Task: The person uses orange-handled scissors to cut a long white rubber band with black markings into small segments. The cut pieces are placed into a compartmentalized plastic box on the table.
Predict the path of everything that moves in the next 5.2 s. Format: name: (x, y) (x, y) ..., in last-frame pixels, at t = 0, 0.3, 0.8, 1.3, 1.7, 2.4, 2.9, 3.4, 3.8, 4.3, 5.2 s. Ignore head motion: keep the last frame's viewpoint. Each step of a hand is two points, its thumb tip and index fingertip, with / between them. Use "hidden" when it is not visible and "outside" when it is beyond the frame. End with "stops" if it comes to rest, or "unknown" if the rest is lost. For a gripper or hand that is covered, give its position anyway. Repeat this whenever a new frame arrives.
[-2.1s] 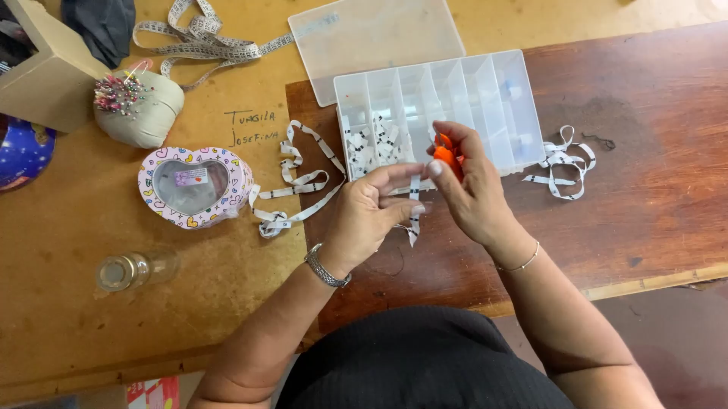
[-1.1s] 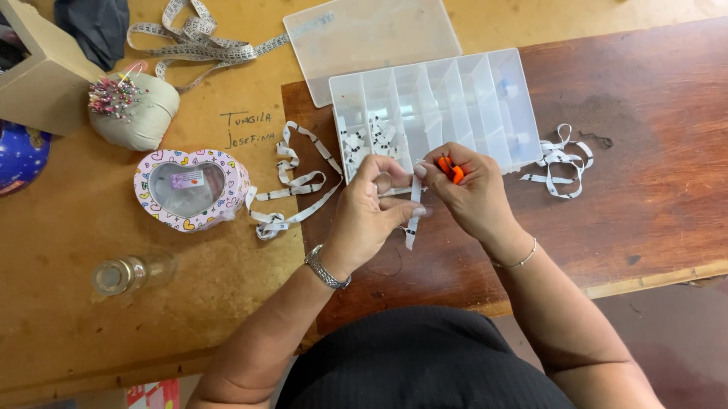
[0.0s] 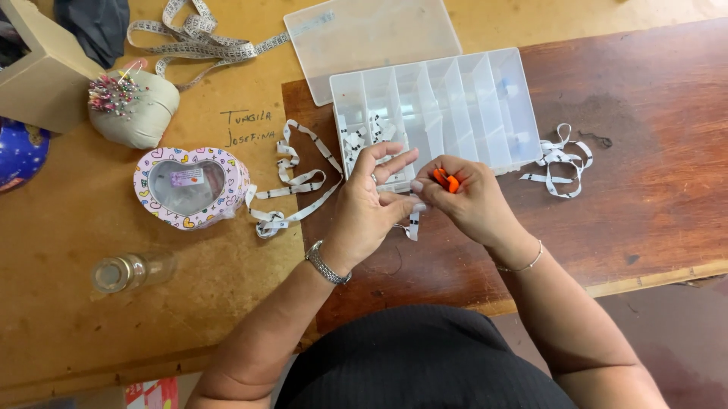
orange thread snips: (446, 180) (443, 160) (441, 173) (462, 172) (473, 184) (421, 232) (444, 243) (465, 251) (470, 250) (482, 239) (546, 232)
short white marked band: (414, 216) (414, 212) (414, 202) (387, 226) (387, 226) (389, 226) (411, 230) (429, 233) (433, 225) stops
long white band with black stripes: (303, 176) (303, 176) (303, 176) (303, 176) (303, 176) (303, 176) (303, 176) (303, 176) (314, 170) (307, 170) (345, 236)
left hand: (422, 204)/(398, 149) (426, 215)/(422, 189) (425, 209)/(418, 163) (411, 184)/(394, 161) (404, 155)/(391, 142) (376, 273)/(366, 277) (310, 224)/(294, 202) (257, 223)/(257, 225) (287, 149)/(299, 151) (283, 150)/(293, 149) (408, 267)/(405, 264)
right hand: (418, 187)/(414, 190) (425, 166)/(426, 142) (423, 183)/(420, 161) (439, 181)/(451, 151) (452, 192)/(462, 166) (424, 232)/(415, 223) (443, 241)/(436, 236) (456, 241)/(455, 244) (464, 242)/(461, 243) (481, 238)/(472, 230) (535, 225)/(531, 214)

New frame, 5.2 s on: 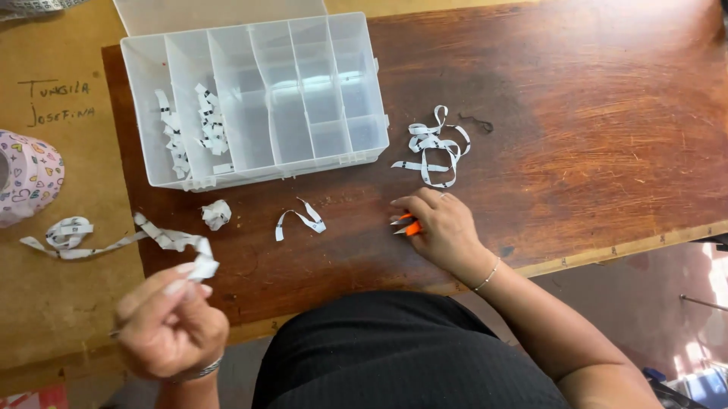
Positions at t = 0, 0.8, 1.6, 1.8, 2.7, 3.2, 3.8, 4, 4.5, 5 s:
orange thread snips: (411, 224) (421, 231) (532, 248) (548, 256) (285, 336) (284, 252) (291, 165) (275, 164) (253, 148) (282, 166)
long white band with black stripes: (171, 239) (246, 246) stops
long white band with small black marks: (433, 148) (417, 162) (318, 273) (216, 303) (256, 307) (269, 271) (256, 240) (274, 224) (276, 218) (273, 215)
left hand: (181, 288)/(175, 285) (400, 273)/(394, 230) outside outside (229, 347)/(230, 318) (243, 285)/(227, 283) (226, 219)/(221, 179) (248, 202)/(232, 140) (251, 190)/(238, 126) (241, 176)/(203, 95)
right hand: (401, 217)/(396, 205) (400, 246)/(396, 238) (493, 257)/(486, 268) (509, 260)/(516, 270) (263, 340)/(252, 337) (257, 271)/(264, 266) (275, 186)/(273, 147) (255, 184)/(248, 145) (225, 186)/(227, 127) (245, 171)/(257, 161)

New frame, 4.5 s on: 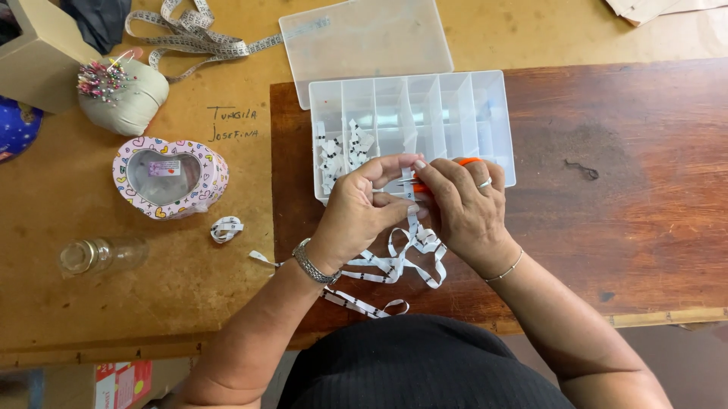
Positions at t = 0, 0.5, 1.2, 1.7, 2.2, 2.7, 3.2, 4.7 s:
orange thread snips: (438, 177) (444, 193) (453, 171) (348, 254) (324, 246) (340, 245) (463, 236) (436, 175)
long white band with small black marks: (409, 236) (404, 234) (400, 244) (356, 218) (338, 299) (344, 300) (403, 238) (409, 229)
small cut white band piece: hidden hidden hidden hidden hidden (397, 151) (390, 168) (390, 168)
left hand: (420, 210)/(415, 157) (411, 198)/(394, 132) (406, 255)/(412, 232) (369, 257)/(360, 228) (333, 254)/(330, 233) (341, 256)/(347, 239) (409, 258)/(409, 228) (415, 205)/(409, 151)
right hand: (408, 204)/(419, 158) (415, 194)/(420, 187) (433, 175)/(432, 163) (346, 264)/(337, 239) (355, 163)/(360, 151) (411, 171)/(393, 160) (455, 243)/(449, 227) (419, 184)/(415, 159)

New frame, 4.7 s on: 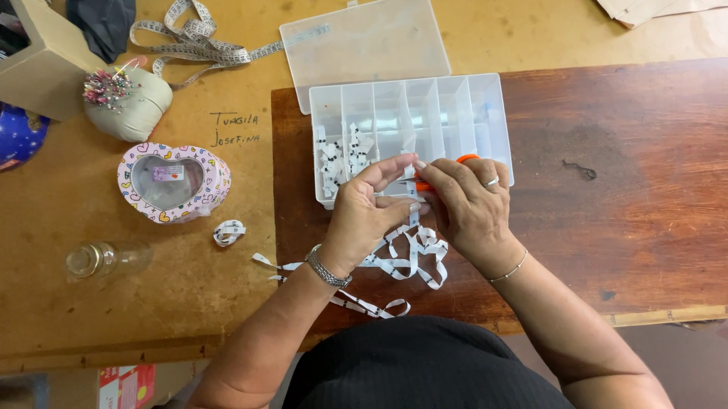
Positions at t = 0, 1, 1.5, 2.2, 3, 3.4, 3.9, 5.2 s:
orange thread snips: (437, 177) (447, 175) (442, 181) (452, 179) (401, 263) (372, 282) (372, 290) (367, 296)
long white band with small black marks: (411, 231) (420, 225) (413, 227) (420, 226) (388, 227) (360, 303) (364, 263) (361, 267)
left hand: (417, 207)/(409, 155) (421, 222)/(411, 203) (417, 215)/(414, 164) (419, 219)/(403, 157) (411, 260)/(403, 228) (373, 277)/(366, 269) (367, 279)/(364, 275) (360, 283)/(356, 281)
right hand: (420, 187)/(416, 162) (423, 170)/(420, 177) (426, 194)/(426, 167) (424, 178)/(422, 181) (391, 284)/(390, 243) (368, 304)/(352, 271) (381, 255)/(372, 253) (377, 166)/(368, 149)

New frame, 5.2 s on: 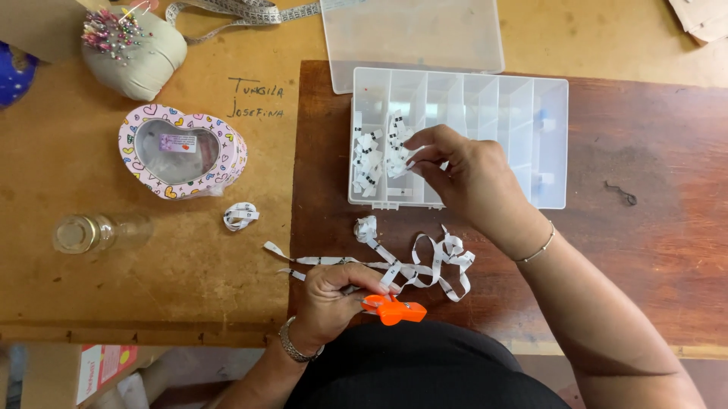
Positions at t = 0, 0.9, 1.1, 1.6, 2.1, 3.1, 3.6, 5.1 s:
orange thread snips: (394, 309) (460, 278) (500, 275) (513, 215) (504, 202) (503, 187) (495, 190) (498, 194)
long white band with small black marks: (389, 276) (431, 253) (446, 258) (458, 259) (462, 249) (459, 240) (454, 243) (457, 248)
left hand: (386, 293)/(383, 291) (444, 269)/(439, 268) (451, 266)/(458, 248) (464, 240)/(473, 186) (470, 239)/(471, 178) (459, 229)/(451, 213) (462, 228)/(461, 172) (470, 228)/(471, 174)
right hand: (420, 167)/(414, 148) (432, 286)/(437, 254) (469, 276)/(475, 263) (488, 224)/(502, 189) (477, 213)/(489, 179) (473, 179)/(470, 187) (470, 205)/(481, 171) (470, 212)/(477, 180)

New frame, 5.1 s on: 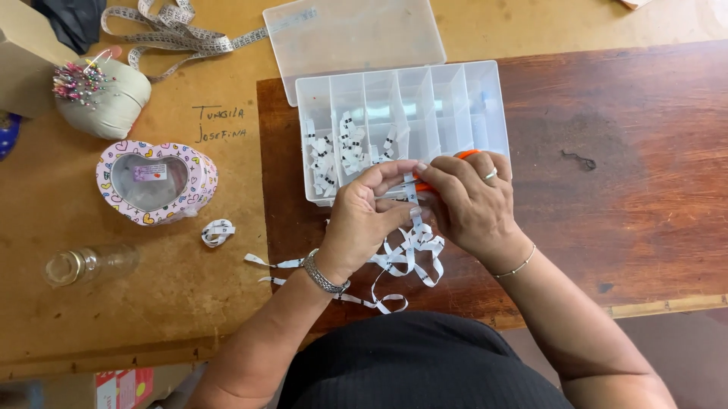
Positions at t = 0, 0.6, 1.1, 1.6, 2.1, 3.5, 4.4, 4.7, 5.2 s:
orange thread snips: (438, 174) (449, 164) (450, 186) (454, 176) (444, 171) (439, 177) (442, 190) (443, 157) (432, 185)
left hand: (420, 210)/(415, 160) (413, 204)/(395, 144) (420, 210)/(402, 158) (412, 209)/(412, 161) (408, 205)/(398, 150) (412, 209)/(402, 157) (419, 216)/(403, 168) (418, 215)/(415, 177) (416, 208)/(406, 158)
right hand: (415, 195)/(417, 164) (429, 171)/(438, 144) (420, 187)/(417, 194) (434, 188)/(440, 157) (424, 177)/(435, 151) (423, 190)/(424, 161) (419, 190)/(414, 191) (429, 162)/(436, 130) (418, 198)/(415, 174)

